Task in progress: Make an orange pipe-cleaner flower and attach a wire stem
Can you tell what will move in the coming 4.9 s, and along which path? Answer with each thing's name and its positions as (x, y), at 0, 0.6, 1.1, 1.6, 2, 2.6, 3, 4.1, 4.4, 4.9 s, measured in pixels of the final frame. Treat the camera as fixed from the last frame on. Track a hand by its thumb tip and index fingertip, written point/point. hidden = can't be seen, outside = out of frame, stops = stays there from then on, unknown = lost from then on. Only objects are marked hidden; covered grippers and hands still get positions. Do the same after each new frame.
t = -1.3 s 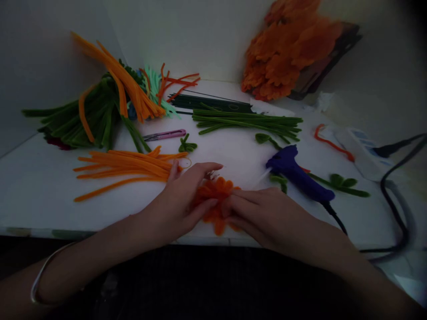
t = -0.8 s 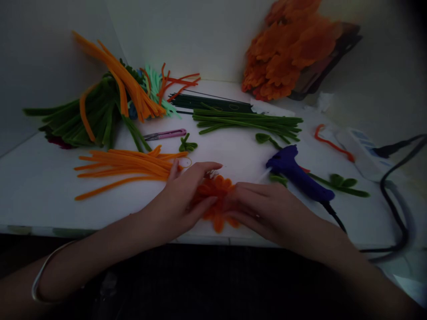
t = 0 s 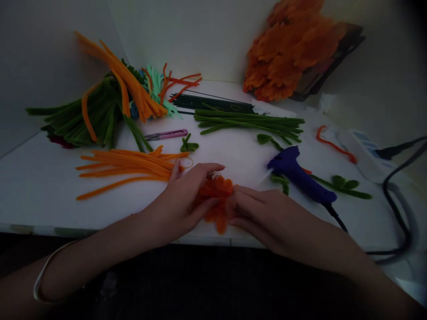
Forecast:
left hand: (211, 197)/(223, 172) (209, 191)/(223, 171) (221, 191)/(224, 168) (222, 197)/(221, 168) (224, 202)/(223, 170) (204, 177)/(213, 162) (213, 194)/(219, 178) (214, 217)/(220, 200) (213, 219)/(223, 202) (208, 214)/(220, 201)
right hand: (233, 216)/(239, 222) (226, 205)/(226, 211) (238, 195)/(237, 197) (233, 203)/(228, 211) (239, 201)/(240, 217) unknown

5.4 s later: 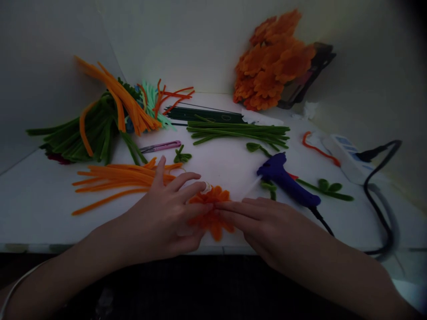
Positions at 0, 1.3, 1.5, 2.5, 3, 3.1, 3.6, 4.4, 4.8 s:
orange pipe-cleaner flower head: (214, 211) (217, 206) (219, 200) (218, 196) (219, 196) (220, 197) (219, 198) (217, 205) (217, 205)
green looped pipe-cleaner sepal: (328, 189) (328, 189) (328, 189) (328, 189) (350, 164) (356, 156) (255, 182) (212, 197) (212, 202)
left hand: (200, 223)/(212, 211) (210, 219)/(210, 215) (205, 208)/(211, 208) (203, 206)/(210, 185) (199, 208)/(208, 187) (200, 206)/(206, 186) (201, 212)/(215, 192) (206, 207)/(207, 199) (206, 207)/(208, 195)
right hand: (246, 221)/(214, 216) (220, 222)/(218, 210) (231, 209)/(228, 210) (349, 154)/(345, 144) unknown

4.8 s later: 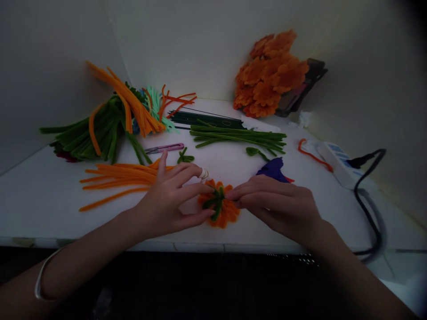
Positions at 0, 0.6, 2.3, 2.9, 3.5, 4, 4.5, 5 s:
green looped pipe-cleaner sepal: (216, 199) (215, 201) (186, 179) (187, 181) (185, 180) (186, 182) (194, 201) (198, 205)
blue hot glue gun: (277, 172) (277, 172) (325, 170) (291, 178) (288, 179) (284, 182) (279, 187) (283, 190)
left hand: (208, 205)/(211, 195) (210, 203)/(212, 197) (188, 169)/(195, 177) (194, 172)/(199, 179) (192, 172)/(196, 181) (194, 174)/(196, 182) (205, 193)/(200, 199) (205, 199)/(202, 207)
right hand: (243, 204)/(237, 211) (231, 206)/(223, 208) (328, 171)/(298, 195) (295, 177)/(280, 202) (293, 186)/(277, 204) (286, 193)/(277, 208) (284, 200)/(281, 215) (285, 203)/(283, 220)

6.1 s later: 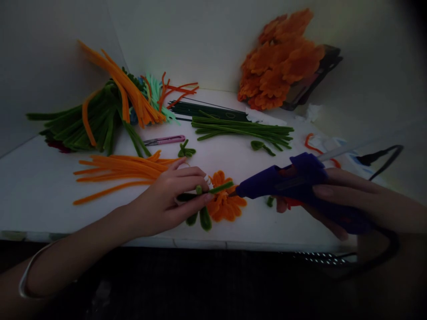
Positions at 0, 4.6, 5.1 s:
blue hot glue gun: (301, 185) hidden (302, 202)

